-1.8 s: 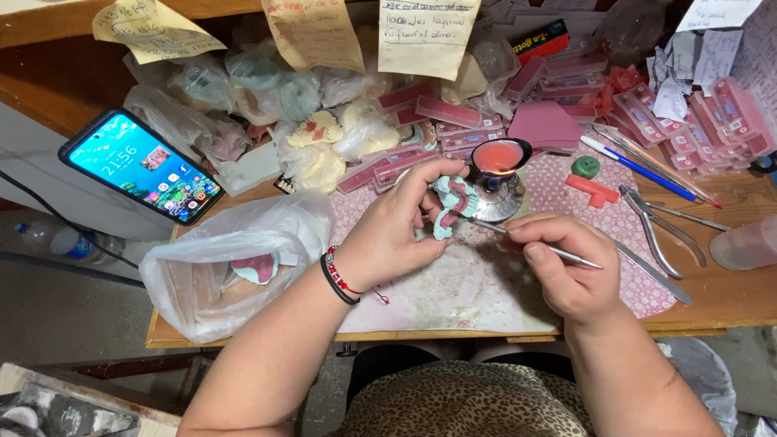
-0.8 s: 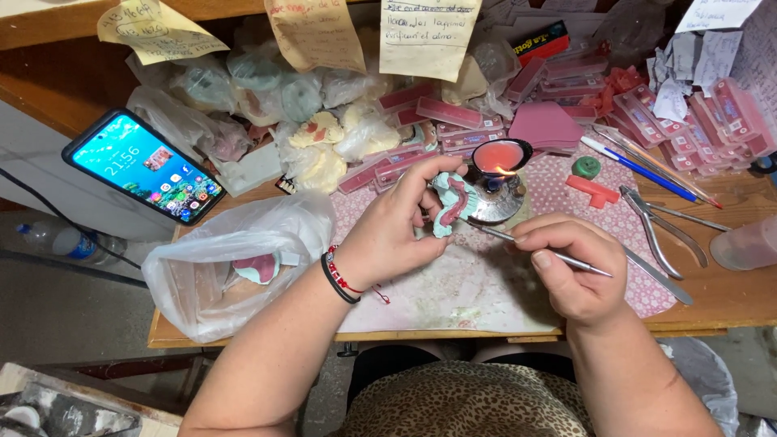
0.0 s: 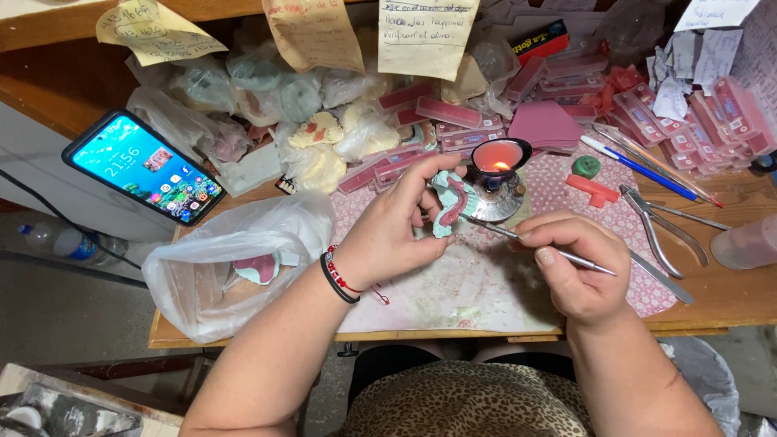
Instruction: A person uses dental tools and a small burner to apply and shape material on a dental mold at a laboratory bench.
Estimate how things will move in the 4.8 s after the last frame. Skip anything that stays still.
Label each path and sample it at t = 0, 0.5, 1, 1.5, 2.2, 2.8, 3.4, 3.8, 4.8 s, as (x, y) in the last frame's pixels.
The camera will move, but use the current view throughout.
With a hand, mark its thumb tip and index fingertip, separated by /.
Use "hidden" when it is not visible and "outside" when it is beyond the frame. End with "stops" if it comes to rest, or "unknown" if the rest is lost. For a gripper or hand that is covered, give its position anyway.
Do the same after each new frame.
light green dental mold with pink wax: (452, 202) (453, 198) (450, 201) (462, 263) (489, 282) (453, 279) (439, 280) stops
pointed metal wax carver: (543, 246) (597, 192) (645, 181) (557, 189) (592, 245) (568, 238) (580, 249) stops
round metal alcohol burner: (495, 197) (495, 197) (495, 197) (492, 199) (511, 224) (506, 220) stops
flat-ended metal wax spatula: (687, 216) (687, 216) (687, 216) (687, 216) (687, 216) (687, 216) (687, 216) (696, 217) (737, 222)
left hand: (446, 242)/(452, 162) (449, 240)/(453, 158) (451, 246)/(457, 159) (459, 309)/(467, 227) (479, 324)/(496, 246) (448, 318)/(452, 242) (430, 310)/(446, 244) (431, 310)/(444, 243) (429, 303)/(444, 247)
right hand: (534, 249)/(524, 243) (600, 190)/(596, 185) (630, 192)/(630, 171) (547, 193)/(552, 181) (550, 280)/(568, 242) (597, 256)/(588, 244) (647, 237)/(627, 230) (688, 210)/(672, 189) (747, 225)/(756, 231)

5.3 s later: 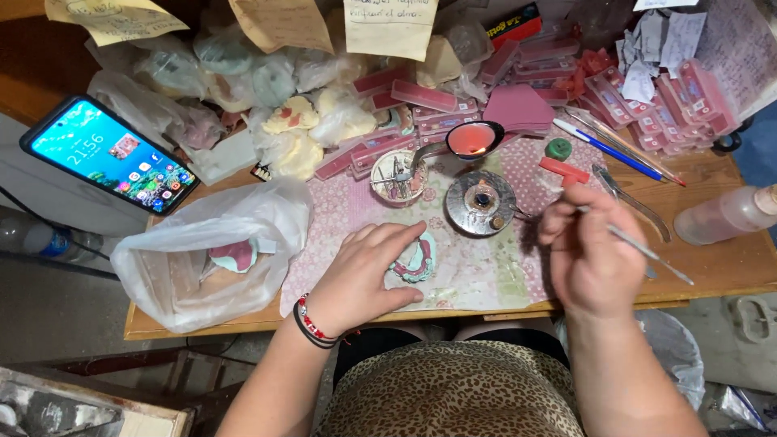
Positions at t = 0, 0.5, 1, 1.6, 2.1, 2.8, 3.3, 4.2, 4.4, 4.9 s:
flat-ended metal wax spatula: (625, 238) (568, 234) (556, 228) (558, 231) (563, 231) (566, 232) (566, 233) (503, 300) stops
right hand: (591, 213)/(573, 193) (537, 216)/(529, 208) (541, 216)/(528, 210) (545, 219)/(533, 212) (551, 219)/(537, 211) (554, 219)/(539, 212) (555, 220)/(539, 213) (481, 285)/(466, 285) (480, 283)/(464, 287) (480, 280)/(464, 279)

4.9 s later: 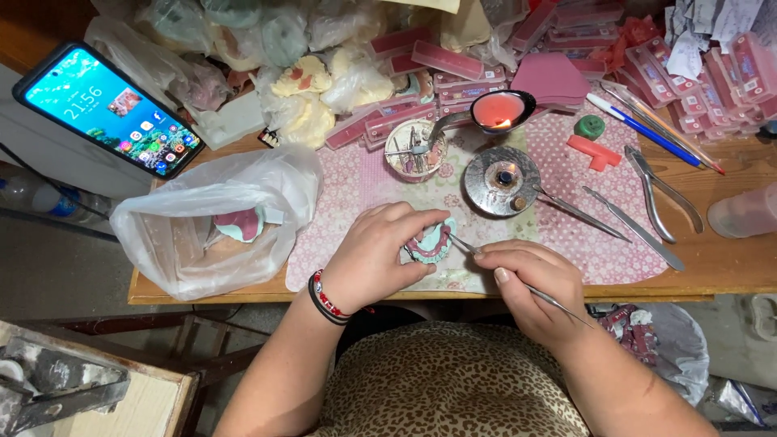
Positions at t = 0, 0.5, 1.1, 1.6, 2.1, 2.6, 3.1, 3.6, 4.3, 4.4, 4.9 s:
flat-ended metal wax spatula: (520, 280) (516, 281) (518, 280) (509, 279) (508, 277) (591, 220) (596, 218) (595, 220) (581, 243) (551, 287) (495, 311)
left hand: (429, 269)/(442, 216) (428, 271)/(443, 217) (430, 272)/(443, 216) (430, 272)/(441, 216) (431, 272)/(442, 216) (434, 273)/(439, 212) (402, 276)/(428, 200) (402, 274)/(433, 210) (426, 268)/(417, 200) stops
right hand: (498, 264)/(480, 262) (493, 264)/(477, 264) (498, 263)/(480, 261) (492, 265)/(475, 263) (490, 262)/(473, 263) (578, 206)/(555, 193) (588, 203)/(563, 189) (590, 202)/(565, 189) (566, 223)/(539, 205) (523, 270)/(503, 255) (477, 294)/(457, 285)

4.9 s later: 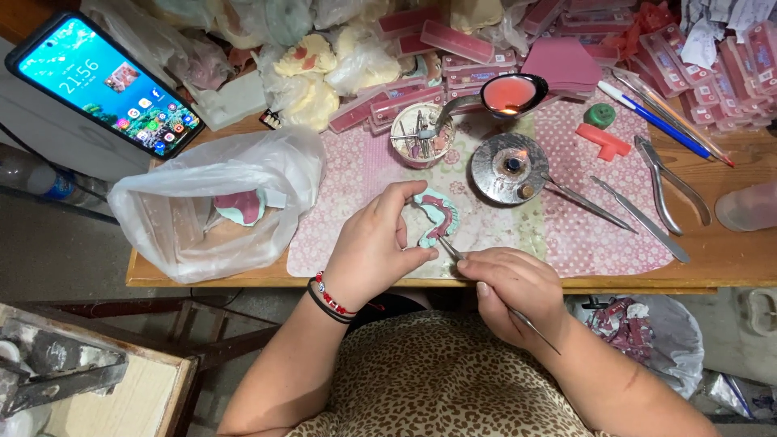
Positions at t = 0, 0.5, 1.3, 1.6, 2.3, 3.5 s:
flat-ended metal wax spatula: (499, 296) (496, 297) (572, 294) (648, 246) (689, 122) (697, 173)
metal pliers: (665, 180) (665, 180) (665, 180) (665, 180) (645, 140) (656, 144)
right hand: (481, 279)/(460, 271) (479, 281)/(459, 273) (556, 288)/(531, 273) (657, 276)/(648, 212) (662, 162)/(665, 117) outside

